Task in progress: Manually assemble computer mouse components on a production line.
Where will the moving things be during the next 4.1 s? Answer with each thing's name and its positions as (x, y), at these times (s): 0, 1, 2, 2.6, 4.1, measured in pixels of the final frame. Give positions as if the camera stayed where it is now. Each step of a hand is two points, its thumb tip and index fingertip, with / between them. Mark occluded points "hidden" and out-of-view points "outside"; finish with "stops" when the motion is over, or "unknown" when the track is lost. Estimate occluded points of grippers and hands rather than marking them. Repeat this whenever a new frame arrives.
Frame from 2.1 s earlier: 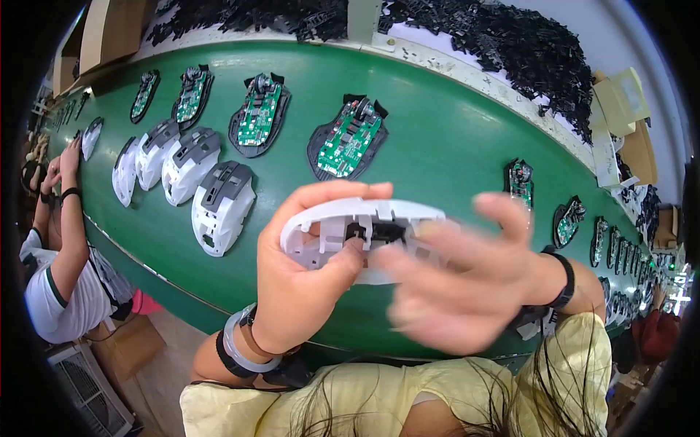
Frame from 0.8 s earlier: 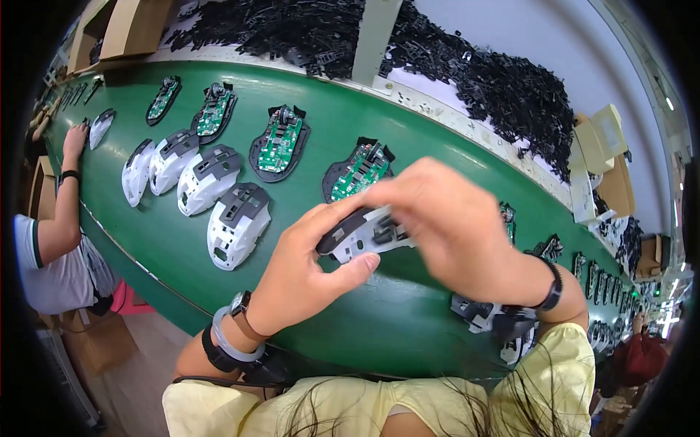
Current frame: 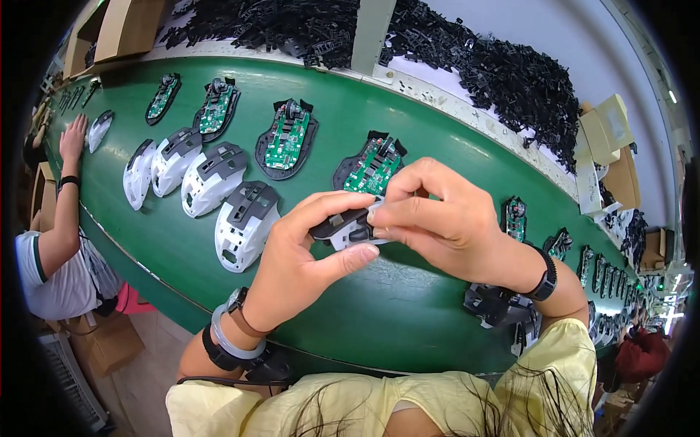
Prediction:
white and grey mouse top shell: (355, 226) (435, 339) stops
white and grey mouse top shell: (245, 224) (259, 218) (329, 230) (339, 241) (303, 217)
black plastic inner insert: hidden (533, 139) (347, 223) (348, 244) hidden
left hand: (370, 256)/(368, 201) (271, 268)/(270, 225) (340, 247)/(345, 190) (329, 252)/(332, 196) (300, 241)/(279, 188)
right hand: (388, 235)/(375, 214) (526, 142)/(536, 140) (376, 240)/(380, 227) (378, 263)/(391, 203) (428, 53)/(427, 47)

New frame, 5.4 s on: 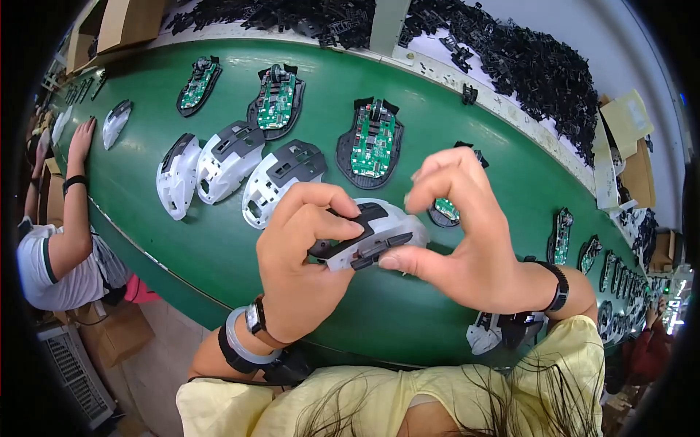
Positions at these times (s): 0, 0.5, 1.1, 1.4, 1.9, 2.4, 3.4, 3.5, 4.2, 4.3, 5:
white and grey mouse top shell: (366, 233) (362, 219) (417, 287) (463, 334) stops
white and grey mouse top shell: (281, 180) (281, 180) (281, 180) (281, 180) (287, 204) (356, 205) (353, 196) (354, 192) (359, 204) (367, 207) (350, 204)
black side-button piece: (381, 250) (364, 238) hidden hidden hidden hidden hidden hidden hidden hidden hidden
black plastic inner insert: hidden hidden hidden hidden (554, 92) (370, 201) (356, 201) (355, 189) hidden hidden hidden
black side-button piece: (469, 94) (469, 94) (469, 94) (469, 94) (469, 94) (469, 94) (469, 94) (469, 94) (470, 85) (484, 103) (350, 233)
left hand: (356, 240)/(350, 226) (361, 259)/(343, 189) (385, 313)/(392, 231) (371, 270)/(418, 223) (267, 190)/(287, 166) (364, 224)/(361, 157) (365, 249)/(367, 169) (363, 249)/(365, 170) (333, 227)/(332, 189) (333, 229)/(333, 195) (328, 227)/(327, 207)
right hand: (391, 259)/(401, 199) (375, 258)/(370, 193) (405, 319)/(412, 258) (541, 128)/(544, 131) (562, 112)/(565, 108) (396, 216)/(403, 204) (381, 231)/(373, 196) (387, 233)/(379, 195) (478, 96)/(474, 77) (482, 109)/(476, 90) (378, 238)/(385, 221)

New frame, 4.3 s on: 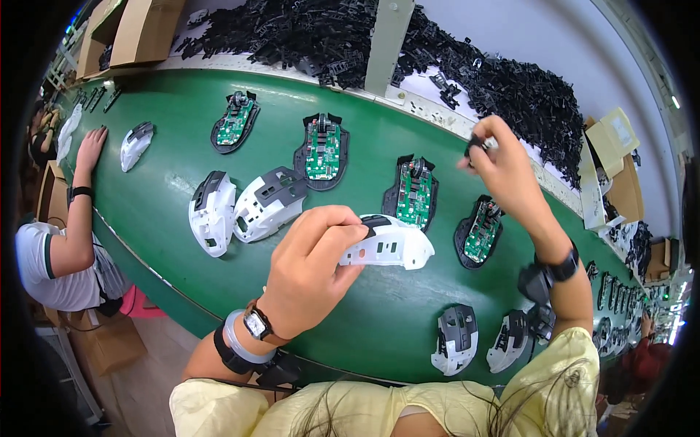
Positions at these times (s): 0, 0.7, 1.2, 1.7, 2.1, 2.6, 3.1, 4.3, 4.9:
white and grey mouse top shell: (383, 243) (375, 243) (378, 247) (368, 247) (387, 285) (418, 348) stops
white and grey mouse top shell: (269, 203) (269, 203) (269, 203) (269, 203) (269, 203) (269, 203) (264, 211) (350, 222) (343, 235)
black side-button piece: (476, 147) (372, 264) (373, 243) (374, 234) (371, 267) hidden hidden hidden hidden
black plastic inner insert: hidden hidden hidden hidden hidden hidden (489, 131) (375, 233) (344, 237)
left hand: (352, 260)/(356, 234) (351, 258)/(356, 245) (356, 256)/(351, 239) (343, 255)/(366, 249) (362, 279)/(365, 283) (324, 263)/(340, 243) (237, 222)/(247, 185) (350, 250)/(344, 188) (344, 251)/(348, 199)
right hand: (474, 152)/(470, 135) (393, 267)/(400, 254) (387, 251)/(397, 236) (382, 248)/(363, 227) (382, 301)/(386, 249) (502, 133)/(496, 119) (507, 127)/(503, 117) (406, 231)/(397, 218) (372, 263)/(368, 243)

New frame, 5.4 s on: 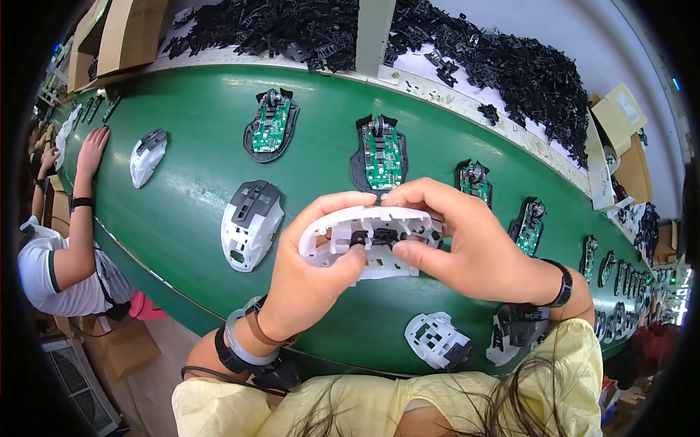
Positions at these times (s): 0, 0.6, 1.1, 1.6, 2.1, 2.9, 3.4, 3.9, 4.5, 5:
white and grey mouse top shell: (370, 240) (355, 239) (370, 253) (380, 254) (342, 250) (339, 192) (381, 203) (363, 230) (355, 232) (355, 236)
black plastic inner insert: (374, 237) (364, 236) (372, 243) (382, 250) hidden hidden hidden hidden hidden hidden
black side-button piece: hidden hidden hidden hidden hidden (483, 107) (445, 73) (377, 265) (381, 246) (370, 240)
left hand: (362, 251)/(368, 203) (349, 246)/(355, 196) (361, 265)/(374, 219) (368, 263)/(376, 212) (350, 255)/(362, 208) (320, 205)/(339, 199) (359, 245)/(350, 174) (374, 267)/(354, 187) (391, 275)/(368, 200) (383, 258)/(368, 205)
right hand: (401, 254)/(388, 207) (402, 249)/(399, 198) (375, 279)/(356, 272) (398, 262)/(405, 193) (387, 259)/(372, 241) (481, 115)/(491, 99) (449, 80)/(450, 71) (415, 260)/(406, 247) (411, 236)/(385, 217) (398, 240)/(383, 221)

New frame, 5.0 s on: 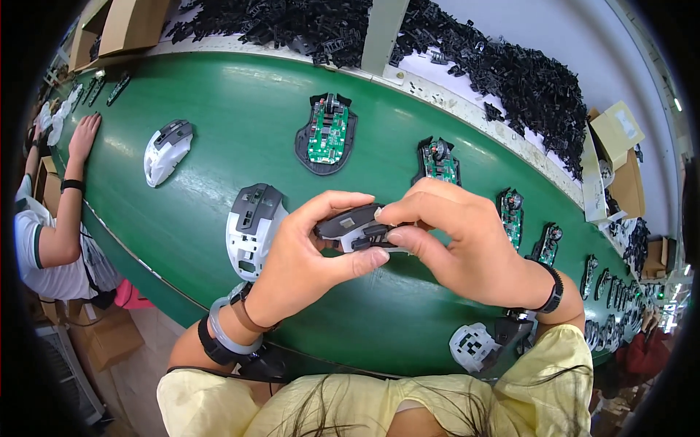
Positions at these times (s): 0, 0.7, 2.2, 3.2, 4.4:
white and grey mouse top shell: (361, 229) (362, 222) (446, 338) stops
white and grey mouse top shell: (255, 229) (255, 229) (348, 212) (337, 224) (348, 247)
black side-button piece: (372, 236) (357, 235) hidden hidden hidden
black plastic inner insert: hidden hidden (367, 216) (331, 221) (350, 247)
left hand: (385, 255)/(370, 201) (361, 254)/(331, 181) (355, 231)/(351, 172) (329, 232)/(331, 179) (331, 252)/(348, 206)
right hand: (400, 237)/(387, 217) (379, 251)/(369, 187) (370, 235)/(378, 213) (370, 248)/(369, 226) (416, 43)/(394, 25)

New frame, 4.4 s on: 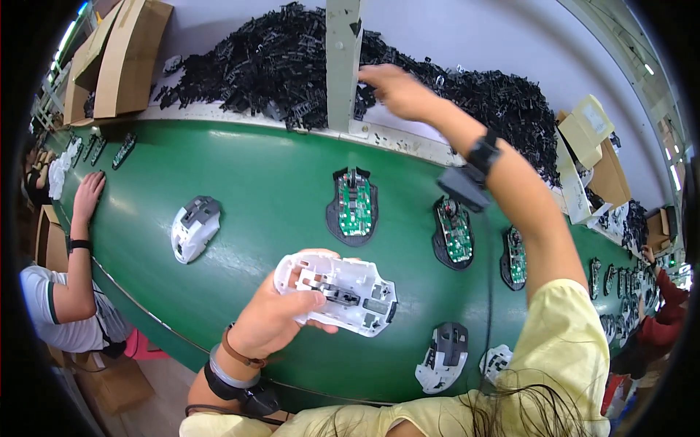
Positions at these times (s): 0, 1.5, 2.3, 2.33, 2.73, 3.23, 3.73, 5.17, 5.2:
white and grey mouse top shell: (335, 293) (316, 267) (314, 256) (313, 255) (345, 319) (389, 373) stops
white and grey mouse top shell: (195, 228) (195, 228) (195, 228) (195, 228) (195, 228) (195, 228) (207, 222) (277, 269) (276, 269)
black side-button piece: hidden (327, 292) (325, 264) (325, 264) (338, 339) hidden hidden hidden hidden
left hand: (319, 299)/(330, 260) (327, 293)/(317, 232) (328, 286)/(295, 226) (326, 284)/(292, 225) (332, 346)/(353, 261) (225, 261)/(209, 208) (209, 243)/(194, 209) (308, 283)/(302, 227) (311, 286)/(304, 227)
right hand: (376, 96)/(354, 82) (351, 288)/(340, 276) (339, 282)/(317, 227) (337, 286)/(315, 232) (374, 369)/(375, 288) (484, 157)/(477, 145) (471, 119)/(472, 87) (341, 267)/(320, 245) (337, 270)/(315, 247)

